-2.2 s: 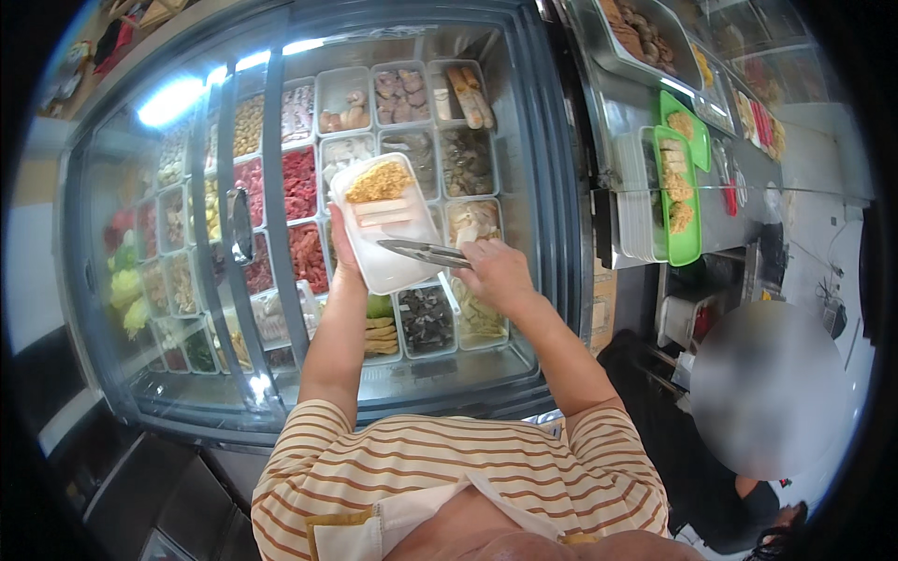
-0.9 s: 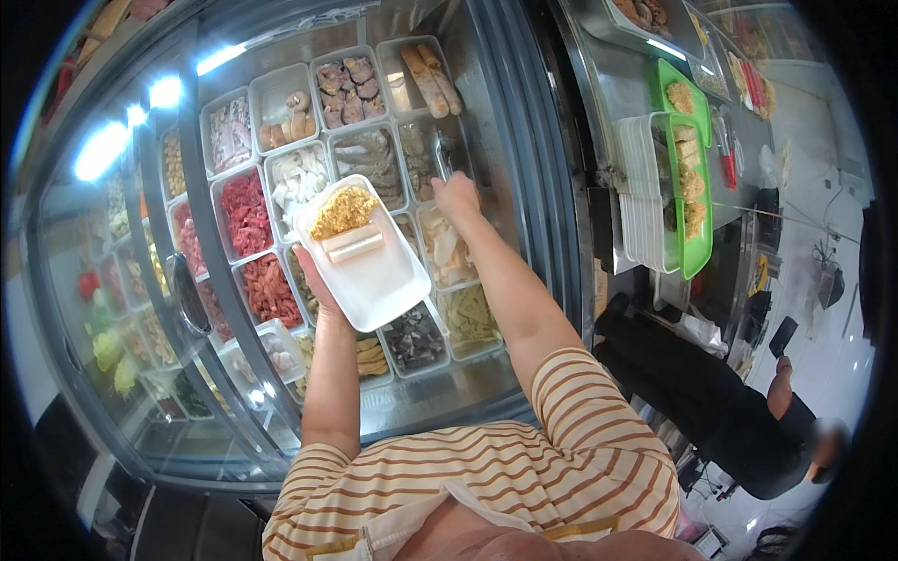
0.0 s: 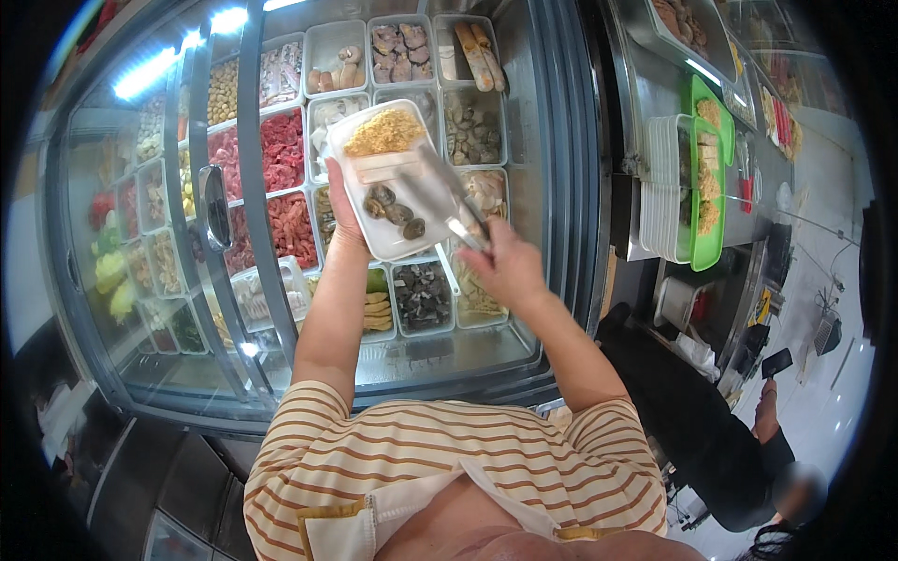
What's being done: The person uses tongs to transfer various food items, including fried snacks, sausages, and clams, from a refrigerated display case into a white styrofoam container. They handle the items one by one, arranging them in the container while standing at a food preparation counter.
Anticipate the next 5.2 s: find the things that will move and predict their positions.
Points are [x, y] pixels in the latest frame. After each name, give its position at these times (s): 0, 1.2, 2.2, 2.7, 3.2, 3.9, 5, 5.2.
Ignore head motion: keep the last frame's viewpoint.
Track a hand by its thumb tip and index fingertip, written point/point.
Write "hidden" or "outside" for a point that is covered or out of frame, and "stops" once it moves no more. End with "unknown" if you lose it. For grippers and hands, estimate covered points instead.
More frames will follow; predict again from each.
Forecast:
white food tray: [396, 180] [385, 187] [392, 191] [393, 193] [401, 190] [406, 197] [404, 210] [400, 205]
metal tongs with black grips: [457, 208] hidden [478, 148] [486, 156] [483, 177] [490, 212] [510, 280] [502, 274]
bunch of gray clams: [393, 212] [386, 212] [394, 215] [395, 216] [406, 215] [407, 225] [412, 238] [409, 233]
left hand: [325, 157]/[379, 139] [318, 170]/[367, 144] [330, 173]/[372, 152] [348, 197]/[376, 187] [350, 179]/[390, 165] [333, 169]/[391, 146] [323, 182]/[397, 157] [316, 179]/[391, 150]
right hand: [463, 250]/[490, 234] [505, 177]/[507, 172] [472, 163]/[493, 167] [475, 178]/[506, 182] [473, 208]/[504, 210] [480, 250]/[514, 246] [503, 320]/[528, 305] [497, 319]/[527, 297]

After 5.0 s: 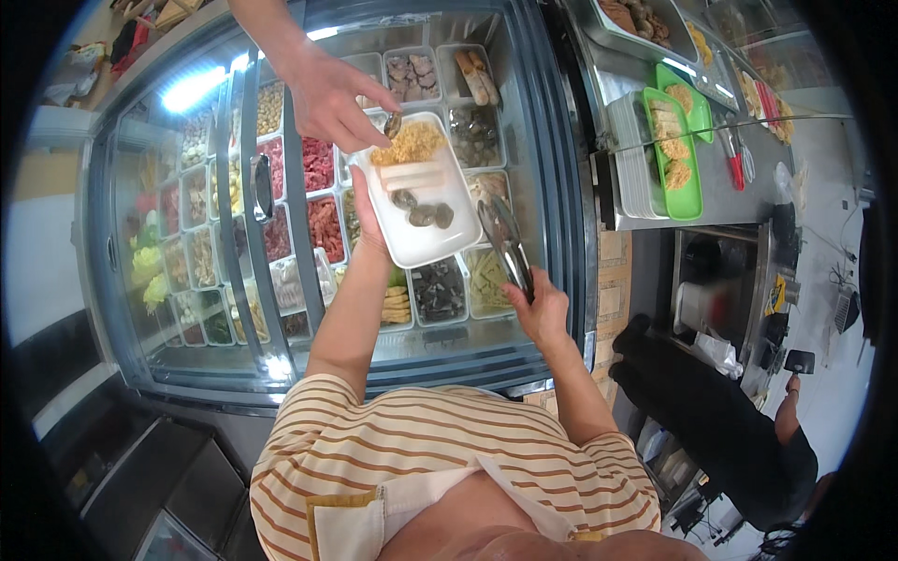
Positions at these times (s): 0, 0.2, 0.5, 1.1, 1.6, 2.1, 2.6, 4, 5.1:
metal tongs with black grips: [509, 250] [499, 240] [455, 200] [478, 201] [510, 220] [506, 209] [504, 208] [489, 155] [456, 220]
bunch of gray clams: [422, 212] [419, 207] [419, 206] [418, 207] [409, 219] [406, 220] hidden [411, 216] [405, 189]
bunch of gray clams: hidden hidden hidden hidden hidden hidden hidden [487, 138] [421, 207]
left hand: [351, 166]/[408, 149] [346, 163]/[403, 144] [350, 161]/[405, 145] [345, 160]/[407, 142] [343, 174]/[389, 155] [340, 179]/[385, 158] unknown
right hand: [506, 286]/[527, 272] [498, 279]/[524, 260] [459, 247]/[476, 239] [485, 245]/[485, 246] [504, 249]/[506, 263] [496, 236]/[504, 252] [494, 230]/[507, 244] [482, 173]/[496, 176] [471, 258]/[493, 231]

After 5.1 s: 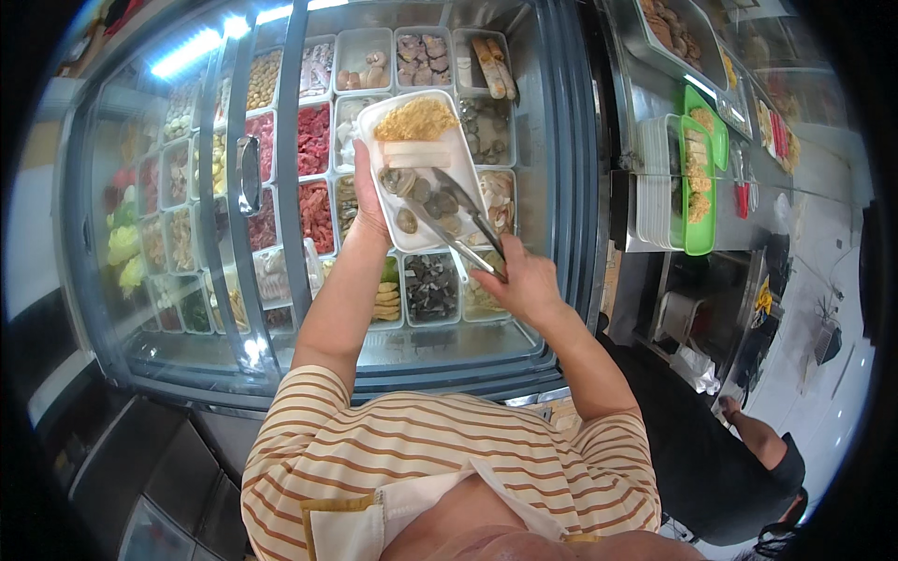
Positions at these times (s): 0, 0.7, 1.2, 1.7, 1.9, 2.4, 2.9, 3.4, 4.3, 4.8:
white food tray: [422, 170] [421, 175] [377, 143] [408, 158] [407, 160] [401, 153] [417, 158] [420, 166] [431, 185] [437, 195]
metal tongs with black grips: [464, 227] [465, 235] [509, 268] [480, 227] [473, 214] [513, 165] [485, 166] [479, 220] [490, 257] [507, 249]
bunch of gray clams: [411, 188] [410, 185] [365, 150] [397, 166] [396, 166] [389, 163] [403, 167] [409, 180] [418, 198] hidden
bunch of gray clams: [427, 209] [419, 212] [384, 176] [415, 193] [411, 192] [403, 186] [416, 194] [419, 204] [426, 226] hidden
single gray clam: hidden [449, 199] [412, 178] [438, 180] [436, 176] [432, 128] [453, 144] [459, 191] [472, 216] [472, 227]
left hand: [351, 139]/[416, 126] [350, 143]/[419, 133] [298, 123]/[352, 84] [335, 127]/[402, 110] [336, 130]/[399, 113] [333, 131]/[390, 112] [347, 127]/[408, 112] [350, 134]/[423, 122] [360, 147]/[433, 141] [375, 154]/[435, 155]
right hand: [477, 271]/[503, 243] [479, 273]/[503, 261] [505, 307]/[523, 298] [498, 274]/[524, 257] [507, 262]/[524, 240] [514, 198]/[536, 191] [498, 213]/[524, 202] [505, 262]/[529, 245] [506, 298]/[530, 283] [524, 302]/[550, 288]

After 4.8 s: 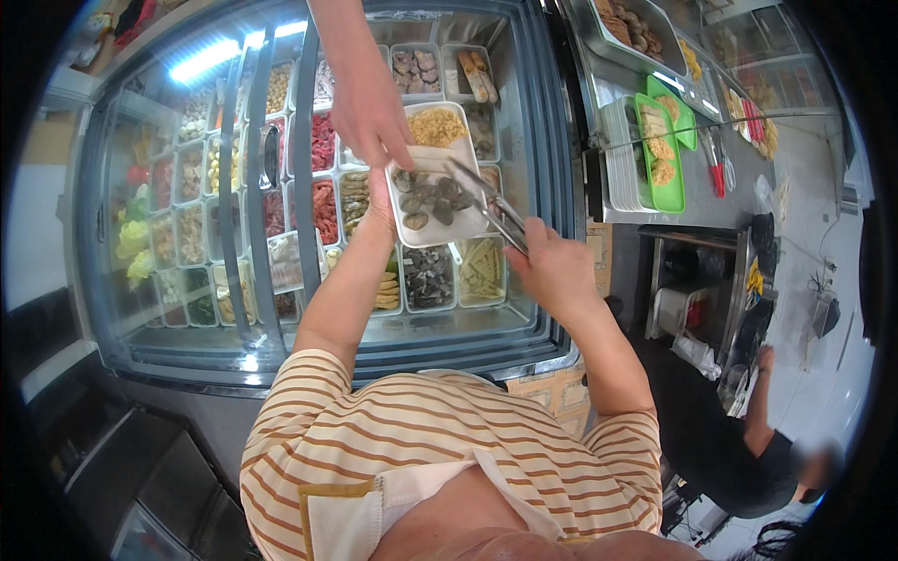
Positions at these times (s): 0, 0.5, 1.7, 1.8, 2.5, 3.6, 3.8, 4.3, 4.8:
white food tray: [432, 174] [426, 171] [405, 179] [403, 181] [397, 187] [408, 177] stops
metal tongs with black grips: [492, 209] [503, 286] [478, 285] stops
single gray clam: [463, 201] [452, 196] [435, 208] [433, 209] [426, 212] [436, 197] stops
left hand: [380, 140]/[429, 141] [372, 140]/[414, 140] [342, 147]/[394, 129] [340, 148]/[392, 130] [337, 160]/[384, 142] [359, 148]/[408, 141] stops
right hand: [511, 255]/[532, 240] [508, 325]/[529, 313] [487, 321]/[508, 311] stops

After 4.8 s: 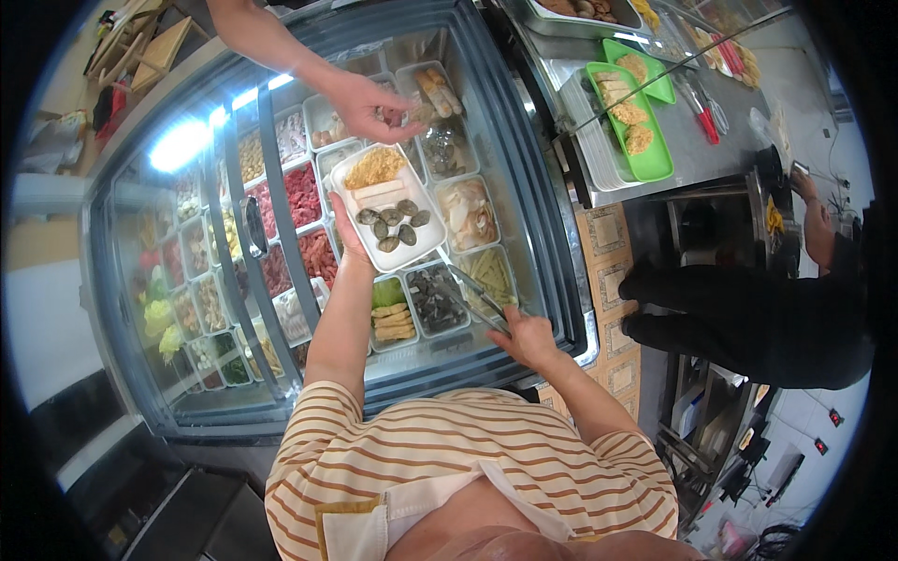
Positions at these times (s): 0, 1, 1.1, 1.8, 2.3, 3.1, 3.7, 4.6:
white food tray: [385, 211] [380, 218] [380, 219] [379, 223] [381, 223] [384, 223] [388, 215] [394, 182]
metal tongs with black grips: [478, 300] [472, 303] [472, 303] [480, 282] [472, 267] [482, 289] stops
single gray clam: [418, 224] [412, 231] [412, 231] [410, 236] [413, 236] [417, 236] [420, 229] [426, 193]
right hand: [491, 334]/[510, 319] [489, 336]/[507, 321] [489, 336]/[507, 321] [494, 313]/[512, 301] [489, 297]/[506, 286] [492, 321]/[511, 311] stops

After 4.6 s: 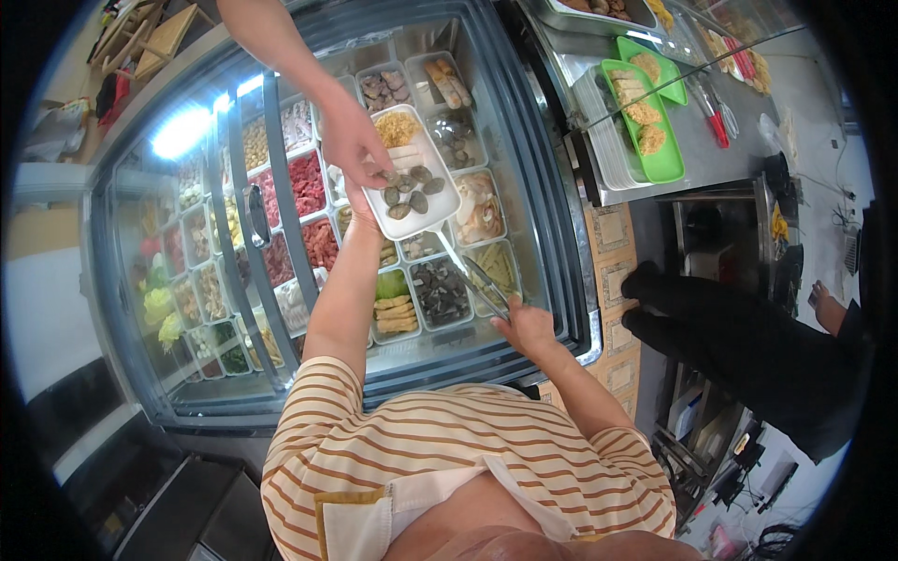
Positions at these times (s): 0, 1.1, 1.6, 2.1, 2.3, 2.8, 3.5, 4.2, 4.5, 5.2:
white food tray: [401, 173] [356, 366] [365, 396] [447, 407] [554, 399] [707, 376] [769, 268] [762, 163] [760, 153] [769, 154]
metal tongs with black grips: [487, 288] [468, 292] [455, 311] [500, 316] [579, 331] [693, 352] [747, 292] [705, 288] [703, 286] [700, 266]
single gray clam: [434, 185] [406, 319] [420, 349] [462, 353] [531, 355] [661, 361] [732, 277] [746, 169] [745, 159] hidden
left hand: [355, 159]/[379, 148] [298, 292]/[349, 256] [314, 302]/[376, 277] [360, 311]/[427, 288] [450, 312]/[503, 289] [654, 321]/[653, 315] [717, 259]/[719, 255] [732, 157]/[731, 158] [731, 149]/[728, 147] [721, 199]/[712, 210]
right hand: [494, 320]/[514, 308] [470, 332]/[492, 319] [440, 351]/[444, 348] [480, 366]/[482, 356] [549, 378]/[551, 369] [667, 378]/[669, 369] [733, 299]/[731, 297] [704, 311]/[705, 304] [703, 311]/[703, 304] [696, 290]/[698, 284]

